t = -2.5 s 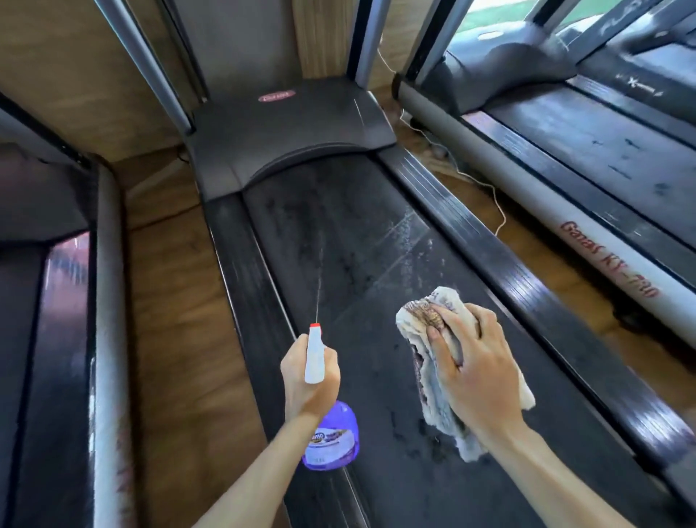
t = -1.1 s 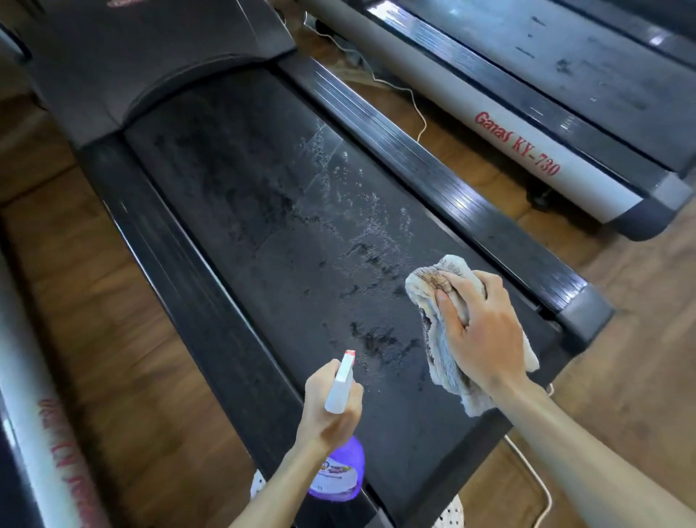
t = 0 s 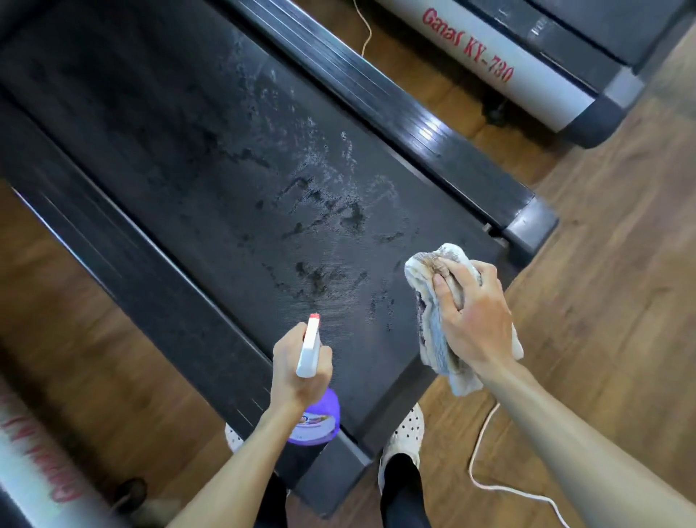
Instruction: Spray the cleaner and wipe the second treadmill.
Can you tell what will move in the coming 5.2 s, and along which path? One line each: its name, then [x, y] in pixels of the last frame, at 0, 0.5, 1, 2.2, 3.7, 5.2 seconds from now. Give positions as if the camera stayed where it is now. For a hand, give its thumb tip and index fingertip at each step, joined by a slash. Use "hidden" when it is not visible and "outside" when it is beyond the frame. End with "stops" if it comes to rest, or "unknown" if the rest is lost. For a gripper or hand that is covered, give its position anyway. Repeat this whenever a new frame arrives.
purple spray bottle: hidden hidden [38, 344] outside outside outside
stained white cloth: [457, 318] [391, 285] [175, 299] [88, 152] [15, 64] [38, 68]
right hand: [440, 280]/[442, 266] [374, 252]/[368, 231] [148, 261]/[145, 232] [72, 121]/[78, 108] outside/[3, 33] [9, 64]/[3, 53]

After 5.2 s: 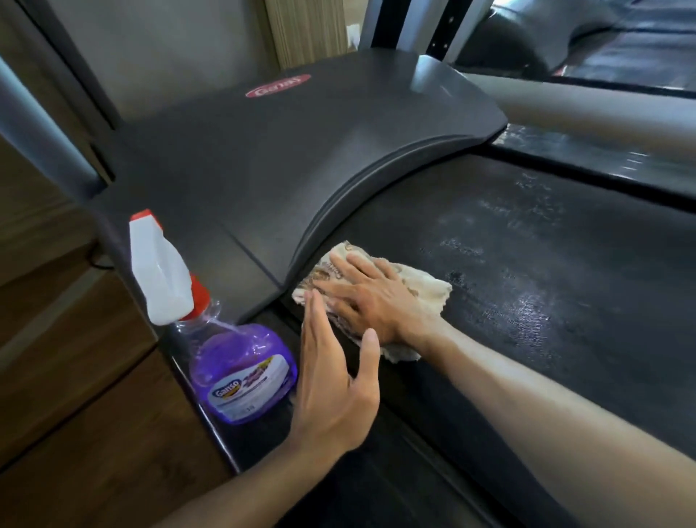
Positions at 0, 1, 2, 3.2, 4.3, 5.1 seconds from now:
stained white cloth: [372, 299] [377, 290] [358, 314] [405, 334] [415, 346] [407, 354]
left hand: [372, 335]/[309, 284] [378, 405]/[348, 324] [340, 455]/[336, 379] [335, 453]/[335, 379] [336, 437]/[334, 378] [337, 437]/[335, 382]
right hand: [331, 297]/[316, 279] [341, 286]/[321, 272] [323, 322]/[299, 307] [370, 336]/[341, 316] [379, 349]/[351, 321] [373, 363]/[343, 334]

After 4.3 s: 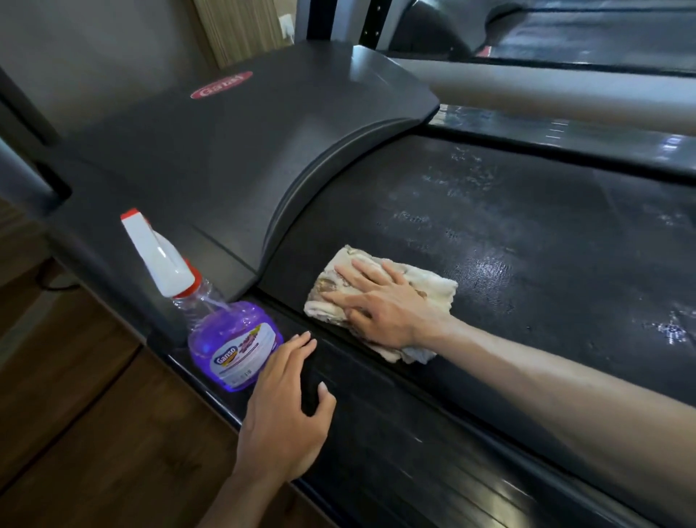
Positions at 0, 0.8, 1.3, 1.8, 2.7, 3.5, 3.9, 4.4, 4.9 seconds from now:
stained white cloth: [381, 302] [375, 309] [406, 306] [415, 297] [458, 328] [468, 335] [476, 341] [474, 356] [487, 365]
left hand: [325, 382]/[317, 337] [326, 382]/[318, 339] [325, 357]/[310, 321] [324, 357]/[308, 321] [361, 341]/[354, 308] [346, 329]/[333, 284] stops
right hand: [351, 308]/[324, 290] [348, 320]/[319, 302] [382, 312]/[351, 296] [385, 296]/[361, 278] [418, 324]/[392, 298] [434, 339]/[406, 311] [439, 344]/[412, 318] [445, 367]/[409, 338] [458, 375]/[422, 349]

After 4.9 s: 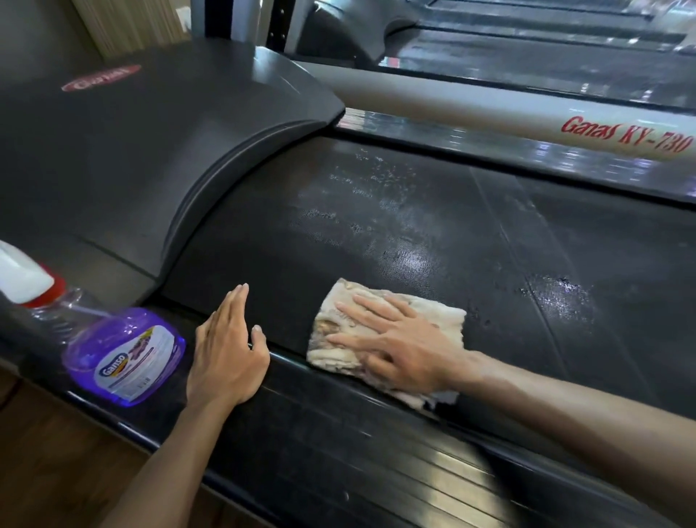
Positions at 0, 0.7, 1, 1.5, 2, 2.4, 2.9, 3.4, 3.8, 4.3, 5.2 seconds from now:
stained white cloth: [386, 340] [376, 312] [407, 289] [401, 266] [387, 266] [383, 255] [393, 259] [403, 251] [396, 253] [393, 236] [375, 228]
left hand: [254, 327]/[242, 284] [254, 324]/[245, 282] [272, 310]/[263, 274] [294, 287]/[291, 253] [292, 255]/[283, 226] [291, 258]/[266, 228] [291, 258]/[267, 228] [291, 257]/[267, 227] [292, 259]/[268, 228] [290, 257]/[267, 227] [295, 274]/[275, 242]
right hand: [362, 353]/[331, 334] [348, 318]/[321, 298] [382, 284]/[358, 269] [374, 263]/[353, 247] [363, 263]/[343, 249] [361, 254]/[342, 239] [371, 259]/[349, 245] [381, 248]/[359, 235] [375, 252]/[353, 240] [370, 230]/[352, 220] [346, 219]/[333, 207]

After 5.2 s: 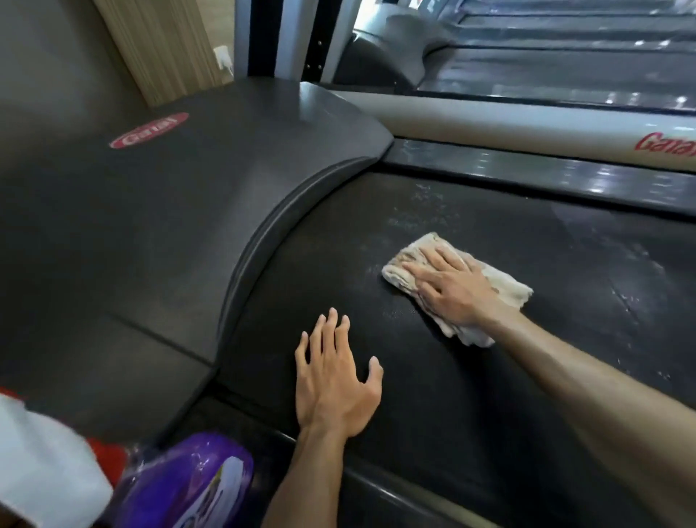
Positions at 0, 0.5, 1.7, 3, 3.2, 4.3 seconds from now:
stained white cloth: [457, 287] [424, 282] [411, 283] [361, 275] [366, 250] [330, 282]
left hand: [373, 356]/[342, 310] [374, 354]/[343, 314] [375, 359]/[342, 314] [374, 357]/[341, 310] [376, 358]/[342, 310] [353, 369]/[290, 333]
right hand: [423, 279]/[401, 260] [392, 279]/[375, 251] [387, 284]/[359, 266] [329, 284]/[309, 273] [328, 251]/[315, 240] [295, 291]/[277, 280]

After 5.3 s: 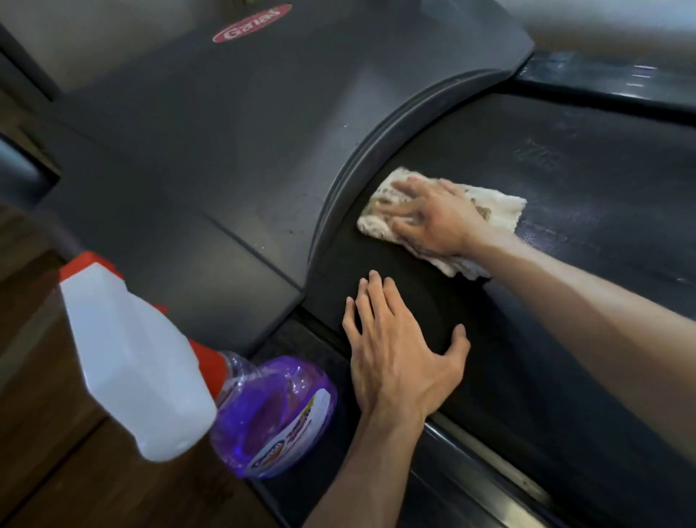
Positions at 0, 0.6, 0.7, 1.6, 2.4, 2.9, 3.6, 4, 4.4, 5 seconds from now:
stained white cloth: [440, 221] [422, 213] [424, 229] outside outside [694, 222] [679, 240] [648, 233] [607, 200] [586, 191]
left hand: [461, 325]/[387, 273] [465, 324]/[391, 273] [466, 325]/[393, 277] [468, 250]/[460, 201] [478, 234]/[469, 187] [479, 236]/[468, 190] [477, 236]/[468, 188] [476, 233]/[468, 184] [477, 233]/[468, 185] [476, 232]/[461, 179]
right hand: [389, 220]/[374, 206] [373, 213]/[361, 201] [379, 235]/[364, 219] [671, 289]/[639, 259] [669, 201]/[647, 186] [627, 193]/[615, 179] [619, 223]/[594, 204] [588, 218]/[567, 199] [553, 184]/[542, 170] [539, 178]/[520, 168]

